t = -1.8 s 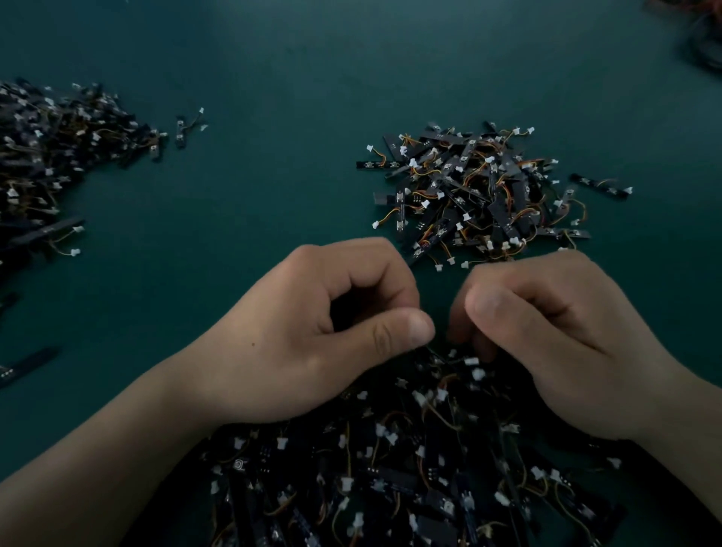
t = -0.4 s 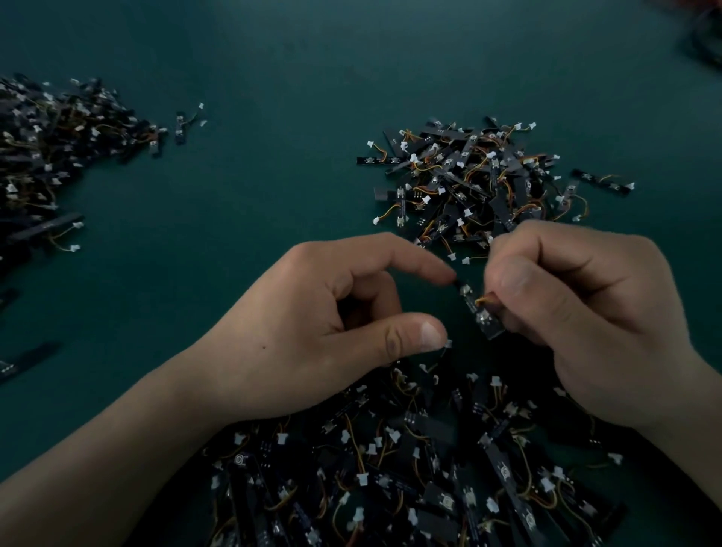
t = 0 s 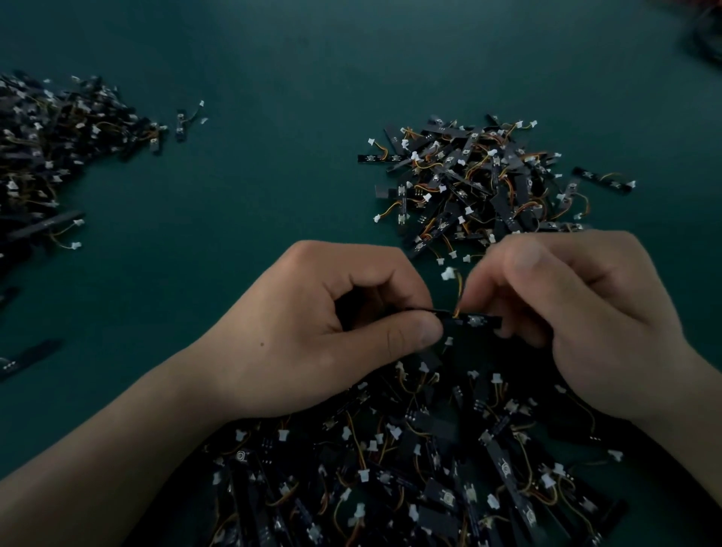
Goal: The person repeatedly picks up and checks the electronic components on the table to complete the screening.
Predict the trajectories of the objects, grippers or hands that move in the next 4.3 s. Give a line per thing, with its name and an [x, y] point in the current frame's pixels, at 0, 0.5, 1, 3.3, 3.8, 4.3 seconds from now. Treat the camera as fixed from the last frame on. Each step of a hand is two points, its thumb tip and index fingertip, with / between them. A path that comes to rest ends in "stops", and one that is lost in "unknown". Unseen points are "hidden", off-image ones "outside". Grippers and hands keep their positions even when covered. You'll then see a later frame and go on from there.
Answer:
small black circuit strip with wire and white plug: [456, 318] [440, 301] [439, 304] hidden hidden hidden
left hand: [439, 319]/[420, 331] [426, 294]/[401, 322] [424, 296]/[397, 323] [399, 258]/[398, 286] [427, 294]/[415, 312] [414, 271]/[393, 319]
right hand: [501, 246]/[467, 308] [450, 294]/[474, 344] [449, 294]/[473, 344] unknown

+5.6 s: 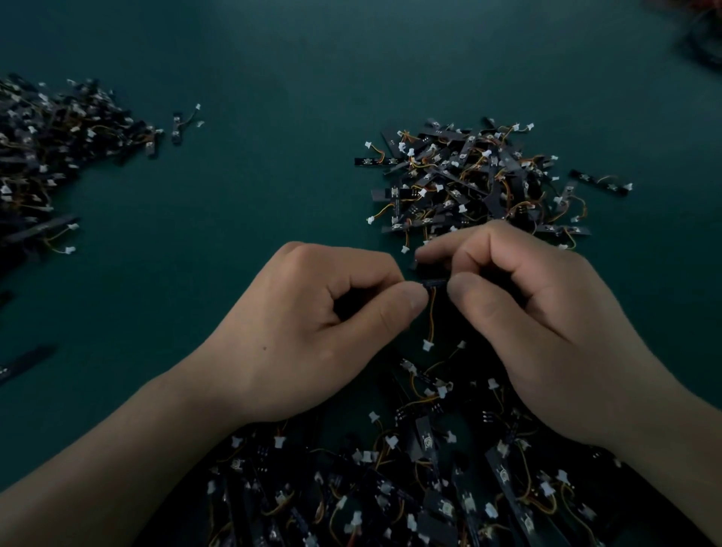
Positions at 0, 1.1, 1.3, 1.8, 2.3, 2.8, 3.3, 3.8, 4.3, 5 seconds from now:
small black circuit strip with wire and white plug: hidden [393, 311] [401, 306] [435, 268] [430, 291] [431, 304] [439, 309] hidden hidden hidden
small black circuit strip with wire and white plug: hidden hidden hidden hidden hidden hidden hidden hidden [394, 356] [425, 295]
left hand: [422, 280]/[390, 326] [364, 289]/[402, 247] [375, 281]/[399, 252] [416, 275]/[406, 286] [411, 281]/[373, 321] [412, 293]/[375, 334] [411, 284]/[404, 323] [365, 226]/[363, 319] [390, 261]/[381, 309] [409, 275]/[401, 297]
right hand: [452, 278]/[455, 300] [435, 306]/[449, 365] [442, 290]/[426, 286] [459, 265]/[461, 290] [440, 287]/[451, 310] [447, 297]/[452, 318] [459, 296]/[496, 344] [422, 324]/[451, 383] [417, 322]/[405, 352] [462, 271]/[467, 282]

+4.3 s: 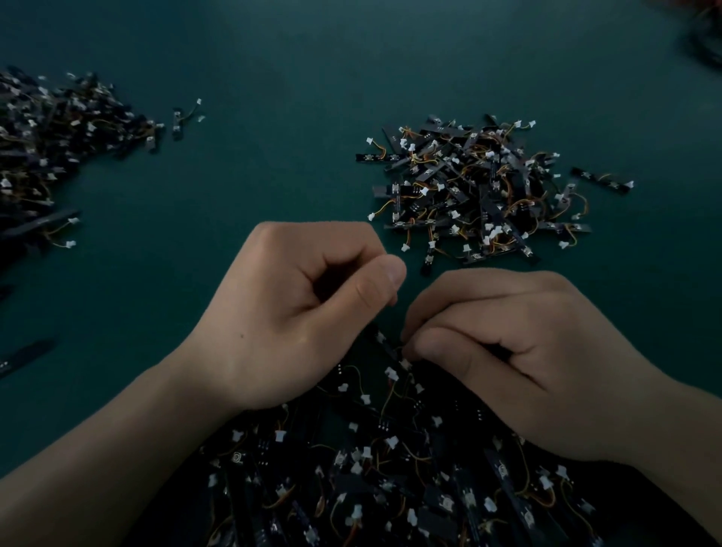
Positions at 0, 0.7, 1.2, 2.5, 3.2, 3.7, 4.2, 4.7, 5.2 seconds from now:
small black circuit strip with wire and white plug: [395, 352] [426, 291] [433, 288] [426, 304] [461, 280] hidden hidden hidden hidden
pair of black circuit strips with wires and white plugs: hidden hidden hidden hidden hidden hidden [427, 309] [424, 316] [435, 286]
left hand: [392, 257]/[383, 304] [410, 271]/[402, 293] [424, 287]/[425, 294] [408, 303]/[368, 332] [414, 287]/[414, 308] [448, 386]/[434, 372] [438, 327]/[406, 325] [402, 274]/[408, 303] [423, 283]/[399, 319]
right hand: [419, 318]/[406, 347] [464, 267]/[469, 278] [433, 294]/[434, 288] [428, 294]/[447, 332] [471, 275]/[523, 333] [488, 230]/[446, 244] [443, 303]/[424, 327] [440, 291]/[448, 320] [448, 270]/[452, 300]

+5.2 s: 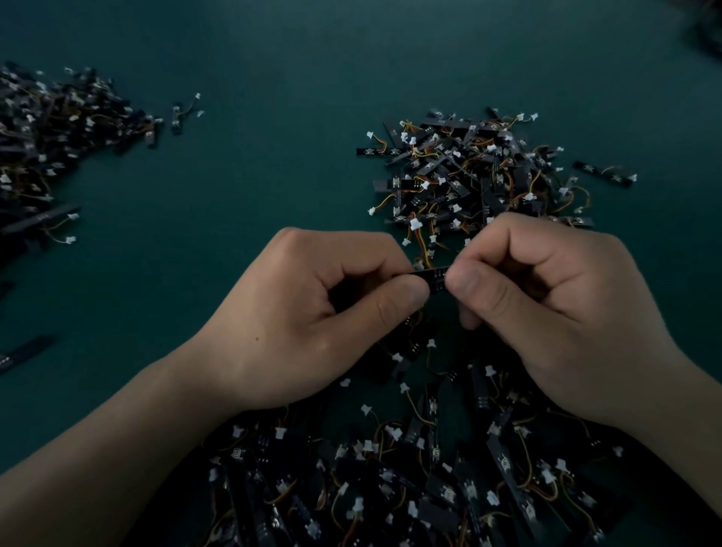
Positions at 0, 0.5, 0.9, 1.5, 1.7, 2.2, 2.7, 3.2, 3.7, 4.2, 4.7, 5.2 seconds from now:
pair of black circuit strips with wires and white plugs: [435, 280] [441, 254] [449, 264] [437, 275] [439, 277] [436, 279] [430, 281] [430, 275] [433, 279] [432, 278] [433, 283] [431, 288]
left hand: [424, 276]/[400, 313] [398, 251]/[396, 262] [420, 277]/[411, 260] [415, 282]/[401, 309] [414, 279]/[404, 301] [415, 279]/[410, 295] [409, 283]/[392, 301] [408, 281]/[393, 305] [408, 272]/[398, 291] [408, 268]/[397, 284] [413, 274]/[402, 294] [412, 285]/[396, 307]
right hand: [448, 263]/[453, 294] [513, 209]/[458, 298] [475, 250]/[481, 313] [464, 276]/[461, 324] [463, 274]/[465, 323] [449, 282]/[456, 330] [443, 283]/[445, 325] [443, 275]/[452, 320] [447, 281]/[445, 323] [437, 286]/[454, 327] [442, 286]/[455, 332] [437, 301]/[437, 334]

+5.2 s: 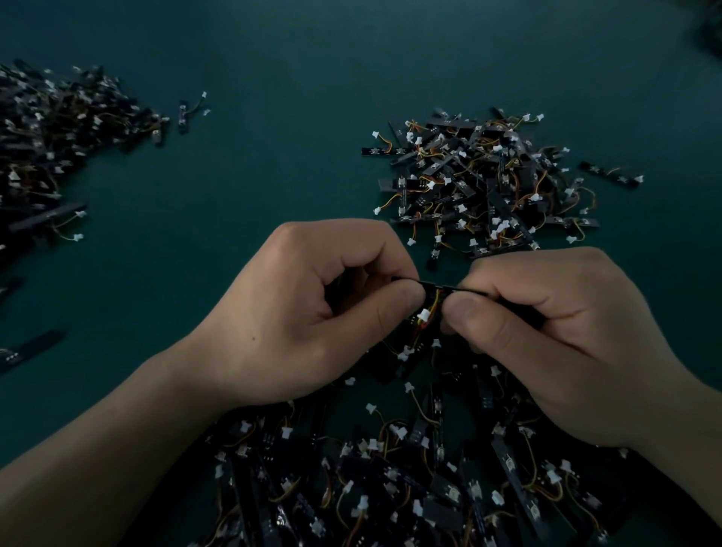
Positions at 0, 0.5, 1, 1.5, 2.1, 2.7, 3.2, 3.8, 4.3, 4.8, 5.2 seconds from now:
pair of black circuit strips with wires and white plugs: [438, 288] [438, 294] [443, 301] [530, 164] hidden hidden hidden hidden hidden hidden hidden
small black circuit strip with wire and white plug: hidden hidden hidden hidden [429, 309] [446, 269] [438, 268] [433, 287] [435, 291] [431, 289] [498, 115]
left hand: [419, 285]/[402, 306] [416, 287]/[399, 312] [422, 290]/[412, 313] [411, 277]/[428, 239] [444, 333]/[414, 322] [432, 302]/[411, 304] [416, 260]/[425, 251] [407, 279]/[402, 295] [416, 278]/[403, 295] [409, 275]/[398, 292] [387, 303]/[430, 272]
right hand: [443, 300]/[443, 333] [440, 317]/[439, 338] [439, 324]/[449, 367] [516, 213]/[485, 253] [464, 265]/[439, 268] [450, 279]/[459, 305] [465, 267]/[445, 312] [447, 285]/[454, 320] [446, 287]/[457, 320] [444, 289]/[461, 324] [508, 224]/[465, 250]

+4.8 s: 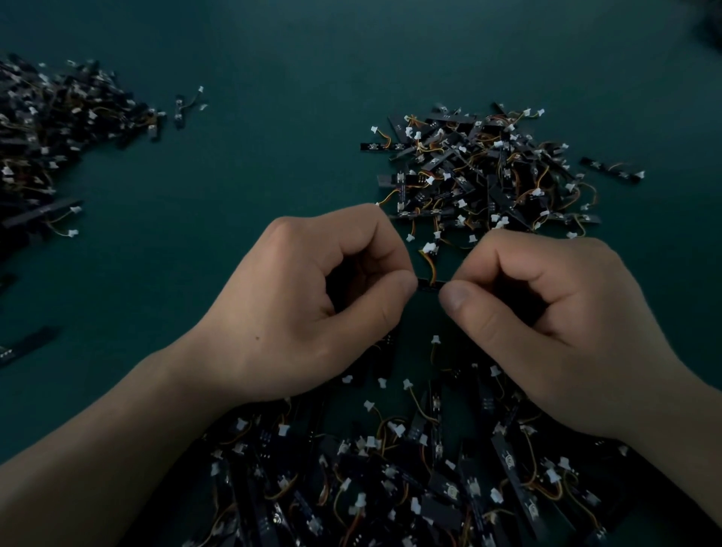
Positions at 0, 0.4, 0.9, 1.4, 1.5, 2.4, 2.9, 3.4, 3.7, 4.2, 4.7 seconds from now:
small black circuit strip with wire and white plug: [430, 285] [498, 107] hidden hidden hidden hidden hidden hidden hidden hidden hidden
small black circuit strip with wire and white plug: hidden hidden [461, 365] [449, 344] [444, 310] [429, 283] [435, 277] [426, 284] [433, 286] hidden hidden
small black circuit strip with wire and white plug: hidden hidden hidden hidden hidden hidden hidden hidden hidden [395, 333] [427, 273]
left hand: [408, 271]/[396, 288] [385, 299]/[429, 268] [430, 343]/[421, 339] [433, 334]/[424, 335] [424, 303]/[415, 308] [421, 234]/[414, 241] [409, 265]/[384, 291] [410, 270]/[375, 297] [418, 260]/[395, 287] [368, 321]/[404, 308] [408, 277]/[408, 271]
right hand: [443, 285]/[460, 320] [508, 219]/[464, 245] [492, 233]/[450, 276] [479, 246]/[451, 298] [476, 254]/[453, 299] [436, 286]/[445, 317] [446, 271]/[463, 310] [440, 277]/[456, 314] [443, 287]/[482, 339] [489, 232]/[454, 215] [463, 261]/[442, 322]

